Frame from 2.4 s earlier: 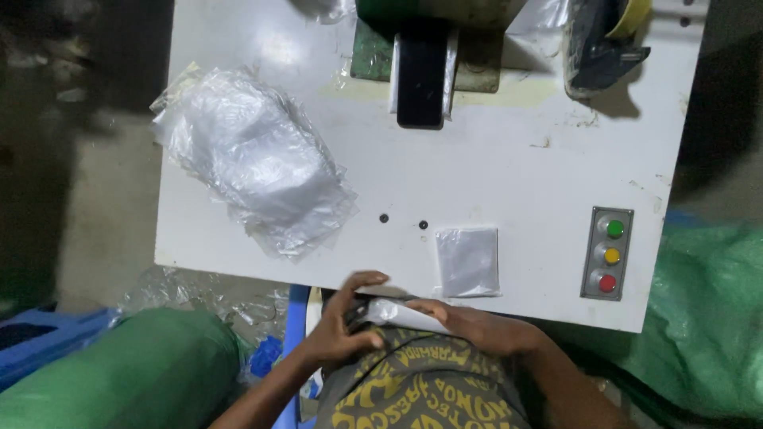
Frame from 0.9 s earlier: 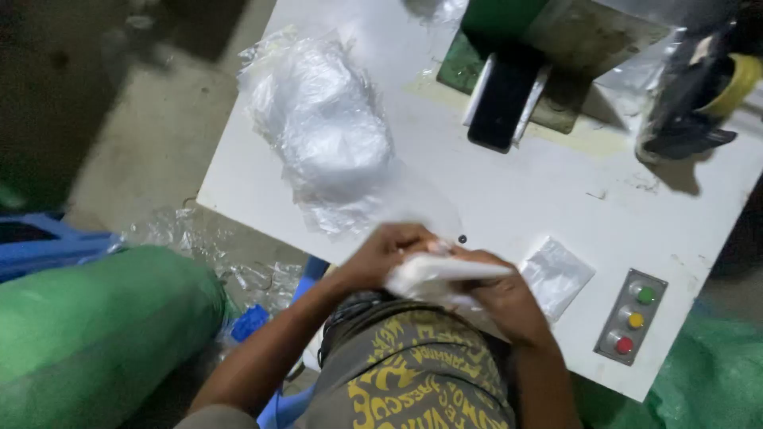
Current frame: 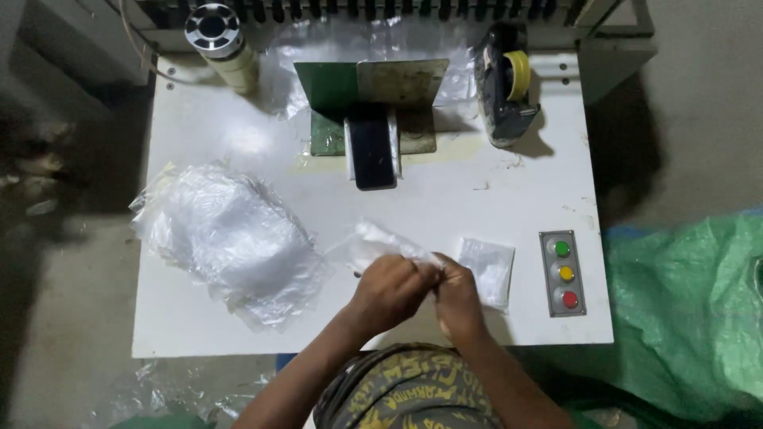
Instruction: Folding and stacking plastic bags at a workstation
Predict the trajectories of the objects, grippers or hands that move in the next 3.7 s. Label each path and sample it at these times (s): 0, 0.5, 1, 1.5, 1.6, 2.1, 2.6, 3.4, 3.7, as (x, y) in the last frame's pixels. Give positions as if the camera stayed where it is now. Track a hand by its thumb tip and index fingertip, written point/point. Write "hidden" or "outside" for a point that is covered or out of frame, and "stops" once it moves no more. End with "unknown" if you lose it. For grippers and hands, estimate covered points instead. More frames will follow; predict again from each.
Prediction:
folded bundle of clear plastic bags: (391, 247) (407, 264) (405, 257) (410, 266) (411, 272) (422, 312) (423, 304) (411, 257) (424, 248)
left hand: (429, 268)/(428, 261) (404, 268)/(395, 233) (405, 280)/(399, 244) (399, 283)/(383, 246) (404, 285)/(389, 241) (415, 296)/(412, 287) (414, 282)/(420, 260) (409, 285)/(420, 268) (421, 274)/(429, 262)
right hand: (425, 261)/(427, 267) (412, 252)/(407, 254) (392, 299)/(393, 256) (418, 268)/(420, 239) (420, 270)/(416, 246) (426, 295)/(427, 291) (426, 283)/(424, 280) (533, 83)/(526, 94) (512, 149)/(508, 153)

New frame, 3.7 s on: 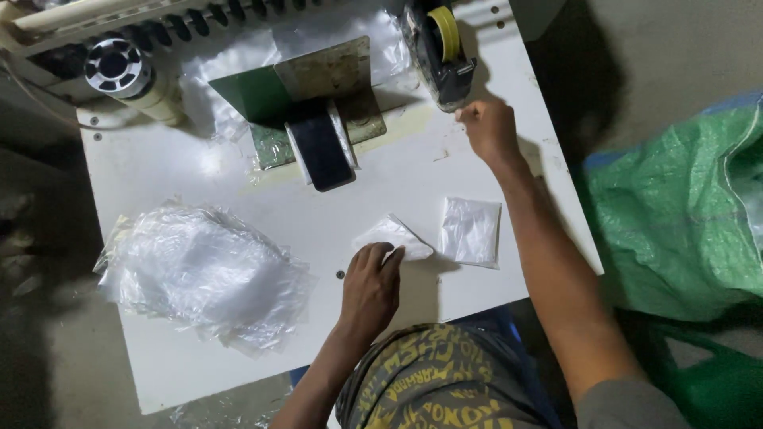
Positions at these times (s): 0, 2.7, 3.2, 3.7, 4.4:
left hand: (396, 265)/(402, 251) outside unknown

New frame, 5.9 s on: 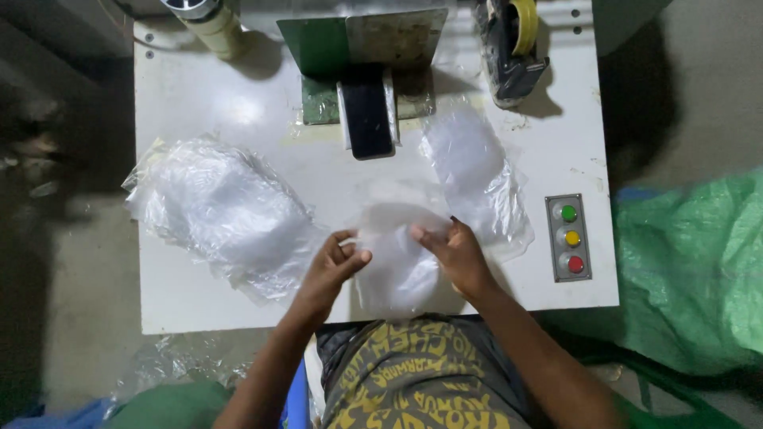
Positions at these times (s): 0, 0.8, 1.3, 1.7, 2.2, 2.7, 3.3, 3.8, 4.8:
bundle of clear plastic bags: (399, 250) (393, 315) (374, 300) (390, 256) (438, 240) (361, 302) (403, 216) (377, 228) (394, 232)
left hand: (379, 255)/(365, 232) (361, 323)/(372, 345) (371, 294)/(355, 303) (377, 255)/(372, 239) (294, 249)/(283, 245) (345, 271)/(356, 270) (393, 270)/(396, 231) (440, 289)/(455, 273) (390, 248)/(380, 212)
right hand: (409, 238)/(412, 222) (429, 303)/(418, 262) (410, 287)/(387, 289) (414, 266)/(416, 248) (446, 262)/(443, 233) (376, 304)/(363, 274) (412, 239)/(412, 214) (418, 229)/(415, 232) (386, 264)/(386, 218)

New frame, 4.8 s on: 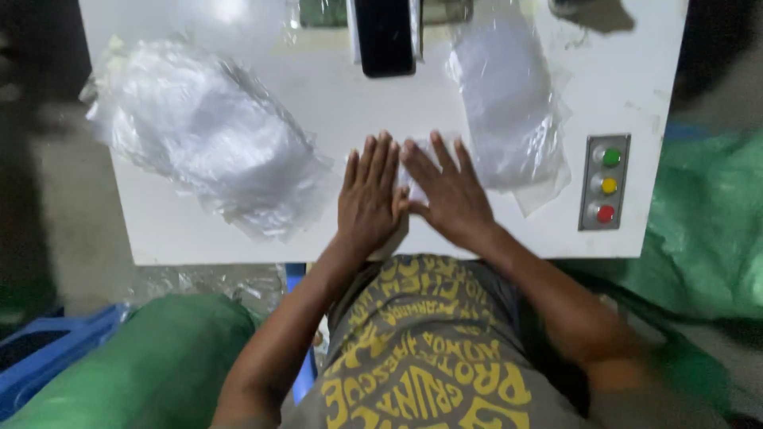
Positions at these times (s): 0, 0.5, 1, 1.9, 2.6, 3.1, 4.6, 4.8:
bundle of clear plastic bags: (411, 176) (424, 208) (425, 237) (418, 172) (436, 173) (480, 198) (449, 194) (449, 194)
bundle of clear plastic bags: (507, 105) (507, 105) (507, 105) (507, 105) (507, 105) (507, 105) (510, 70) (458, 255)
left hand: (406, 194)/(396, 151) (413, 202)/(409, 160) (418, 225)/(412, 215) (410, 201)/(430, 182) (438, 198)/(446, 189) (469, 207)/(472, 201) (508, 117)/(492, 84) (409, 217)/(415, 225)
right hand: (399, 212)/(403, 158) (432, 194)/(429, 165) (431, 225)/(429, 215) outside (569, 48)/(570, 45) (485, 200)/(508, 191) (508, 84)/(520, 57) (471, 221)/(455, 206)

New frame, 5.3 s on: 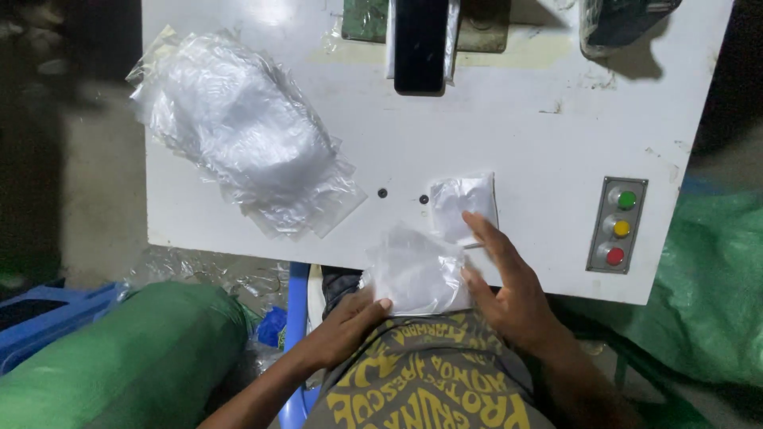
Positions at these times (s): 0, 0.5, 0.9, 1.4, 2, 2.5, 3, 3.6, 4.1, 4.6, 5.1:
bundle of clear plastic bags: (415, 274) (407, 275) (436, 199) (403, 205) (470, 182) (422, 217) (464, 200) (414, 185) (439, 190) (436, 187) (442, 180)
left hand: (388, 298)/(401, 309) (406, 296)/(403, 269) (422, 218)/(399, 187) (379, 201)/(357, 160) (297, 178)/(308, 176) (333, 192)/(338, 185) (405, 212)/(412, 198) (453, 225)/(467, 220) (436, 197)/(435, 155) (437, 197)/(433, 153) (419, 200)/(414, 160)
right hand: (457, 282)/(464, 226) (430, 297)/(408, 269) (447, 219)/(456, 204) (429, 222)/(431, 197) (468, 194)/(488, 164) (423, 235)/(424, 206) (483, 223)/(479, 200) (465, 207)/(461, 209) (457, 182)/(451, 170) (448, 199)/(453, 158) (451, 206)/(467, 165)

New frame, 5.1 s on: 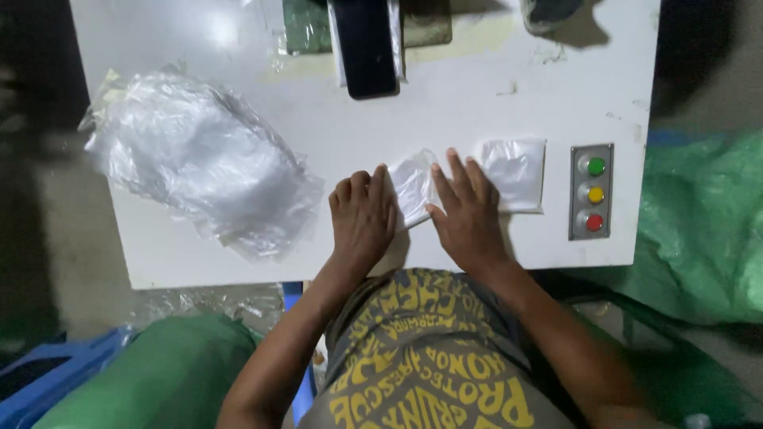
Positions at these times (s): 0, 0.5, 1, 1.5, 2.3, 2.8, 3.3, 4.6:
bundle of clear plastic bags: (411, 188) (421, 249) (429, 256) (423, 214) (419, 206) (437, 190) (499, 220) hidden
left hand: (395, 210)/(383, 172) (420, 232)/(411, 223) (423, 234)/(412, 234) (401, 200)/(410, 199) (411, 237)/(426, 217) (436, 225)/(445, 217) (486, 219)/(492, 222) outside
right hand: (426, 212)/(433, 170) (424, 231)/(419, 227) (434, 232)/(432, 237) (455, 173)/(461, 146) outside (491, 131)/(491, 107) (491, 220)/(516, 210) (750, 178)/(751, 173)

